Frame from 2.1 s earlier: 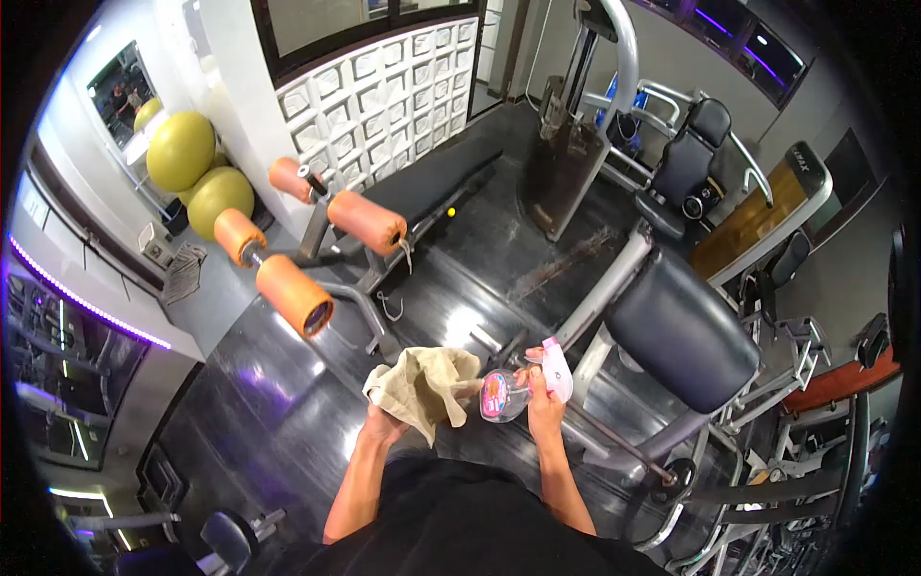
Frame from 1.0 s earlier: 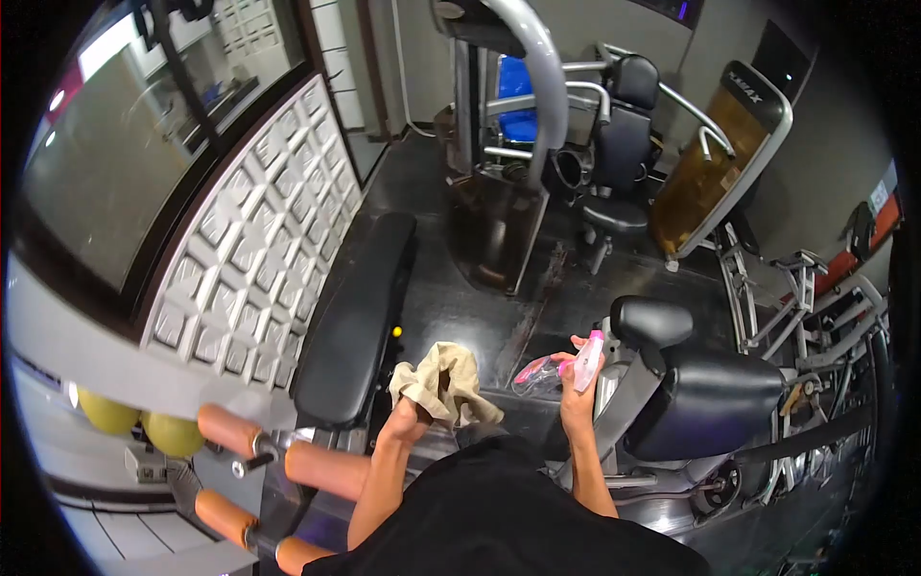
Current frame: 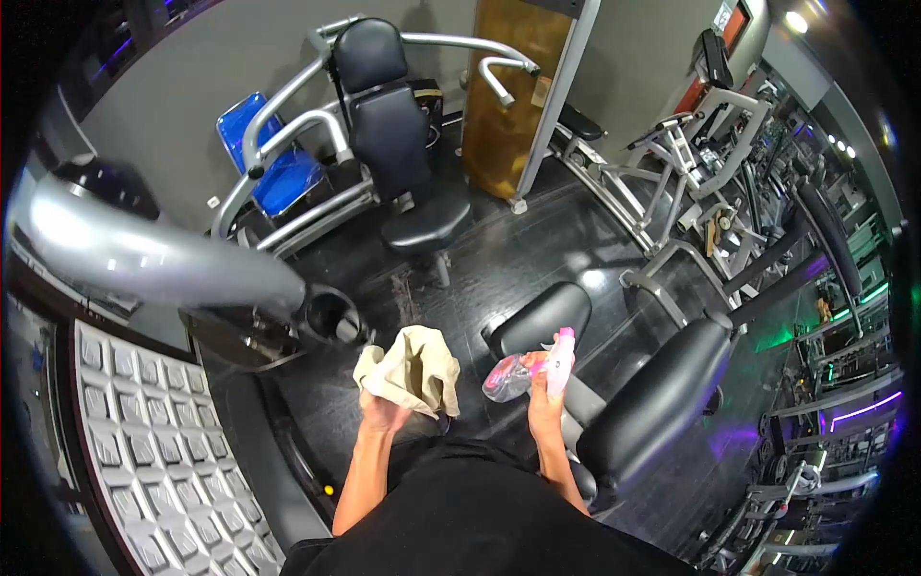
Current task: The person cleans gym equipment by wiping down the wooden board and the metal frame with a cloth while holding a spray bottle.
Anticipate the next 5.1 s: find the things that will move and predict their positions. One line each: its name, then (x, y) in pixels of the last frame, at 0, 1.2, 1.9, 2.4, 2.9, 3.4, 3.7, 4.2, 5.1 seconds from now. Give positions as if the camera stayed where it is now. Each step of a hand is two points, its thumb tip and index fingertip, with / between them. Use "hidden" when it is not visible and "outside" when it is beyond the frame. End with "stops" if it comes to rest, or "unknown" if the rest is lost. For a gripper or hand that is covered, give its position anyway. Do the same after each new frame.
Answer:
beige cloth: (412, 370) (517, 158) (610, 112) (606, 104) (616, 105) (653, 113) (660, 115) (657, 114) (663, 125)
pink and clear spray bottle: (532, 369) (578, 149) (607, 115) (624, 95) (613, 79) (622, 82) (636, 88) (643, 91) (649, 101)
left hand: (366, 374)/(398, 341) (528, 167)/(517, 175) (610, 127)/(610, 115) (631, 100)/(633, 96) (619, 83)/(618, 82) (627, 85)/(628, 85) (640, 91)/(644, 90) (646, 94)/(652, 96) (658, 102)/(662, 106)
right hand: (538, 366)/(557, 339) (577, 149)/(589, 142) (605, 115)/(613, 109) (624, 111)/(615, 113) (624, 105)/(619, 104) (662, 112)/(659, 117) (663, 114)/(666, 120) (661, 114)/(668, 119) (668, 126)/(673, 128)

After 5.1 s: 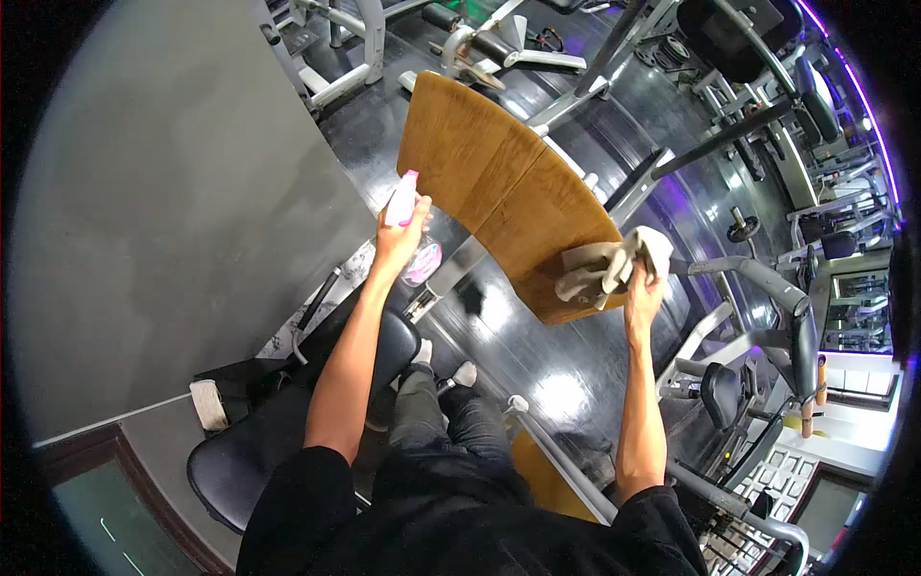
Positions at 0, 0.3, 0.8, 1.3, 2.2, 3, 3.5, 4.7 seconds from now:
beige cloth: (616, 268) (587, 317) (603, 324) (542, 221) (483, 146) (435, 130) (444, 174) (608, 300)
pink and clear spray bottle: (412, 230) (445, 233) (500, 271) (433, 310) (415, 325) (432, 340) (413, 341) (457, 339)
left hand: (426, 200)/(419, 181) (467, 217)/(460, 217) (522, 276)/(527, 247) (451, 310)/(446, 304) (427, 326)/(423, 320) (446, 340)/(442, 334) (425, 341)/(423, 336) (471, 341)/(469, 336)
right hand: (637, 263)/(641, 247) (612, 328)/(621, 314) (625, 327)/(640, 324) (539, 190)/(516, 163) (467, 174)/(462, 154) (445, 147)/(432, 140) (455, 191)/(449, 176) (621, 324)/(611, 306)

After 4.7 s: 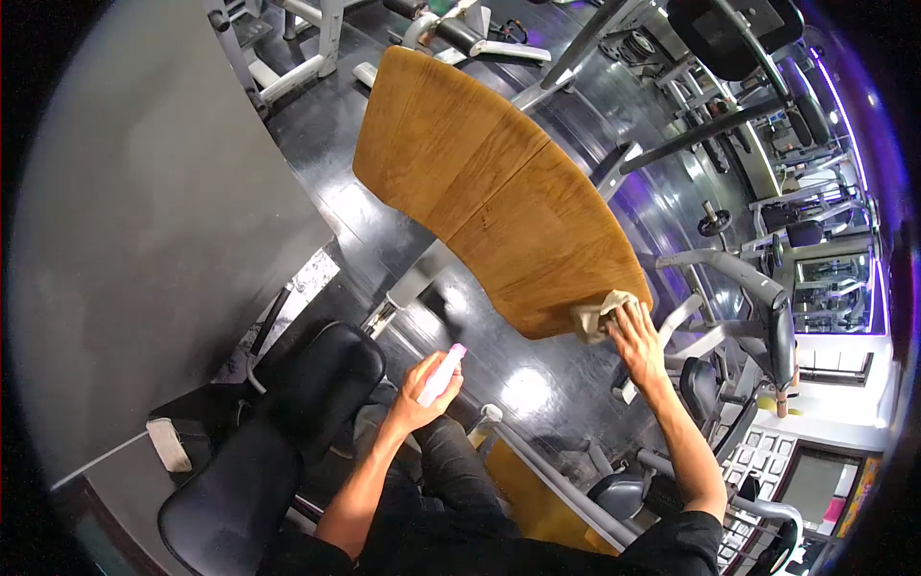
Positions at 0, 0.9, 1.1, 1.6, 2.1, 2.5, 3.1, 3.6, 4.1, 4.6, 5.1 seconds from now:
beige cloth: (604, 314) (573, 341) (522, 208) (530, 339) (508, 323) (444, 237) (483, 304) (340, 148) (377, 211) (390, 63) (583, 203)
pink and clear spray bottle: (442, 376) (447, 380) (436, 384) (398, 385) (405, 391) (402, 387) (369, 379) (357, 378) (359, 368) (371, 368) (403, 381)
left hand: (459, 377)/(456, 370) (464, 381)/(460, 375) (452, 385)/(448, 379) (410, 386)/(409, 381) (419, 391)/(417, 385) (415, 386)/(414, 380) (384, 378)/(378, 372) (370, 375)/(362, 368) (372, 364)/(365, 359) (387, 368)/(383, 362) (419, 382)/(416, 376)
right hand: (619, 339)/(608, 320) (581, 353)/(566, 333) (558, 243)/(535, 222) (534, 354)/(529, 338) (512, 344)/(504, 321) (461, 256)/(443, 236) (485, 307)/(481, 295) (350, 156)/(345, 136) (377, 212)/(374, 195) (418, 74)/(406, 68) (611, 246)/(600, 212)

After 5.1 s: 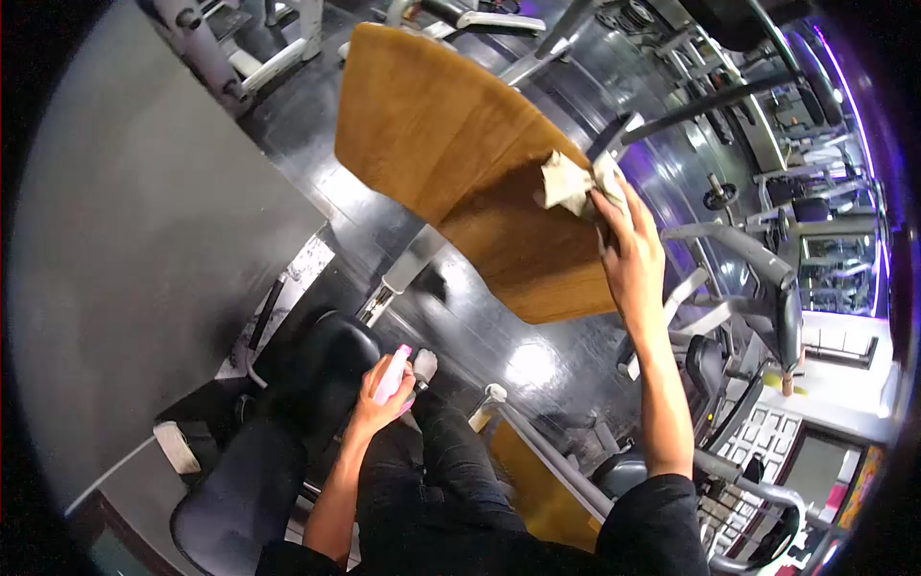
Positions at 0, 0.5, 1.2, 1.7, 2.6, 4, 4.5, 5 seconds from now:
beige cloth: (580, 184) (621, 260) (365, 51) (359, 131) (442, 228) (465, 362) (451, 319) (445, 213)
pink and clear spray bottle: (394, 379) (437, 383) (351, 385) (335, 396) (373, 410) (387, 352) (405, 299) (403, 299)
left hand: (411, 379)/(408, 372) (458, 383)/(456, 377) (373, 382)/(366, 378) (351, 385)/(344, 382) (390, 401)/(385, 397) (400, 336)/(396, 334) (415, 293)/(412, 292) (414, 297)/(411, 294)
right hand: (613, 232)/(599, 195) (644, 282)/(647, 254) (359, 26)/(350, 23) (338, 120)/(341, 120) (420, 253)/(421, 239) (483, 362)/(474, 355) (464, 316)/(462, 311) (454, 222)/(451, 209)

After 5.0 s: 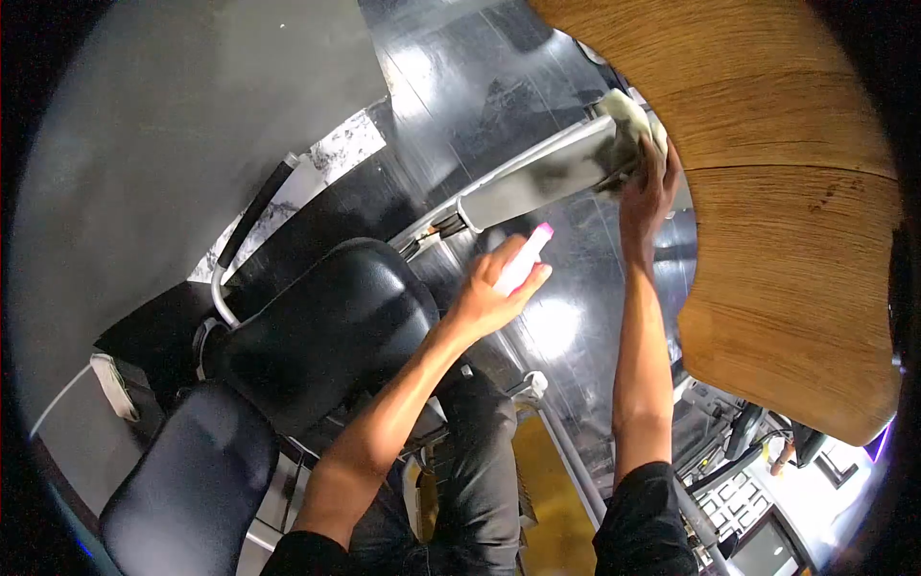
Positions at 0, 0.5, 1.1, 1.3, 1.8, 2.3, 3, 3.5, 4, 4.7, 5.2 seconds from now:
beige cloth: (630, 141) (574, 169) (494, 193) (500, 182) (463, 217) (460, 206) (494, 301) (795, 463) hidden (877, 405) (878, 396)
pink and clear spray bottle: (520, 265) (481, 323) (448, 307) (447, 317) (453, 323) (456, 329) (491, 392) (662, 573) (784, 570) hidden hidden
left hand: (545, 269)/(538, 260) (505, 325)/(497, 319) (475, 309)/(469, 304) (470, 320)/(463, 312) (477, 327)/(470, 317) (483, 332)/(474, 321) (519, 402)/(514, 390) (685, 551)/(697, 548) (795, 552)/(808, 539) unknown
right hand: (638, 163)/(643, 141) (589, 172)/(588, 138) (510, 221)/(496, 207) (517, 193)/(509, 172) (486, 233)/(470, 218) (463, 233)/(454, 211) (505, 288)/(490, 274) (786, 483)/(818, 456) unknown

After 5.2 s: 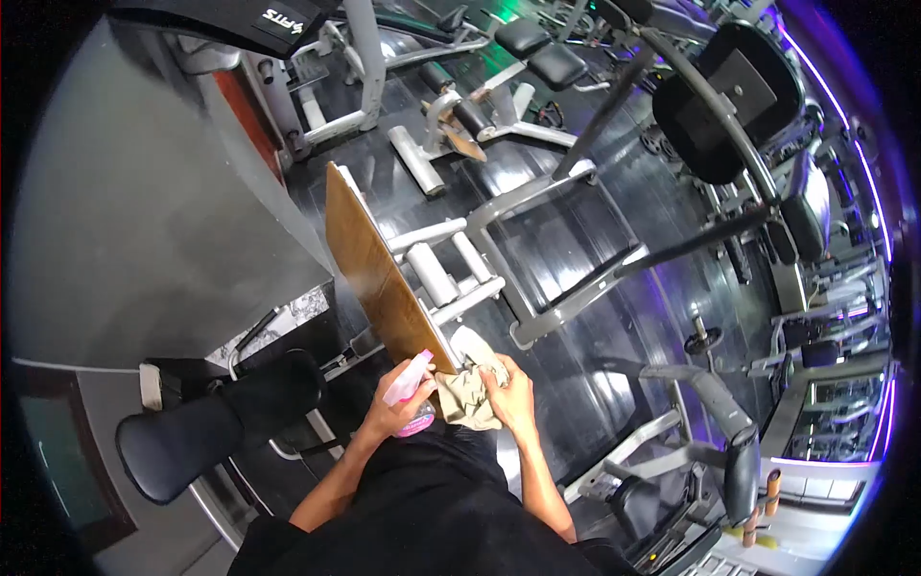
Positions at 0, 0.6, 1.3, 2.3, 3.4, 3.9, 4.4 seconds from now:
beige cloth: (471, 386) (398, 296) (419, 297) (532, 349) (497, 308) (489, 215) (432, 280)
pink and clear spray bottle: (412, 392) (428, 399) (488, 447) (564, 425) (528, 348) (497, 300) (506, 313)
left hand: (431, 384)/(430, 377) (444, 383)/(437, 381) (493, 431)/(486, 431) (565, 408)/(560, 409) (515, 330)/(508, 336) (486, 277)/(479, 289) (493, 298)/(492, 307)
right hand: (484, 369)/(493, 356) (431, 291)/(411, 271) (440, 321)/(424, 306) (537, 340)/(521, 332) (486, 293)/(468, 295) (487, 204)/(475, 201) (448, 279)/(432, 286)

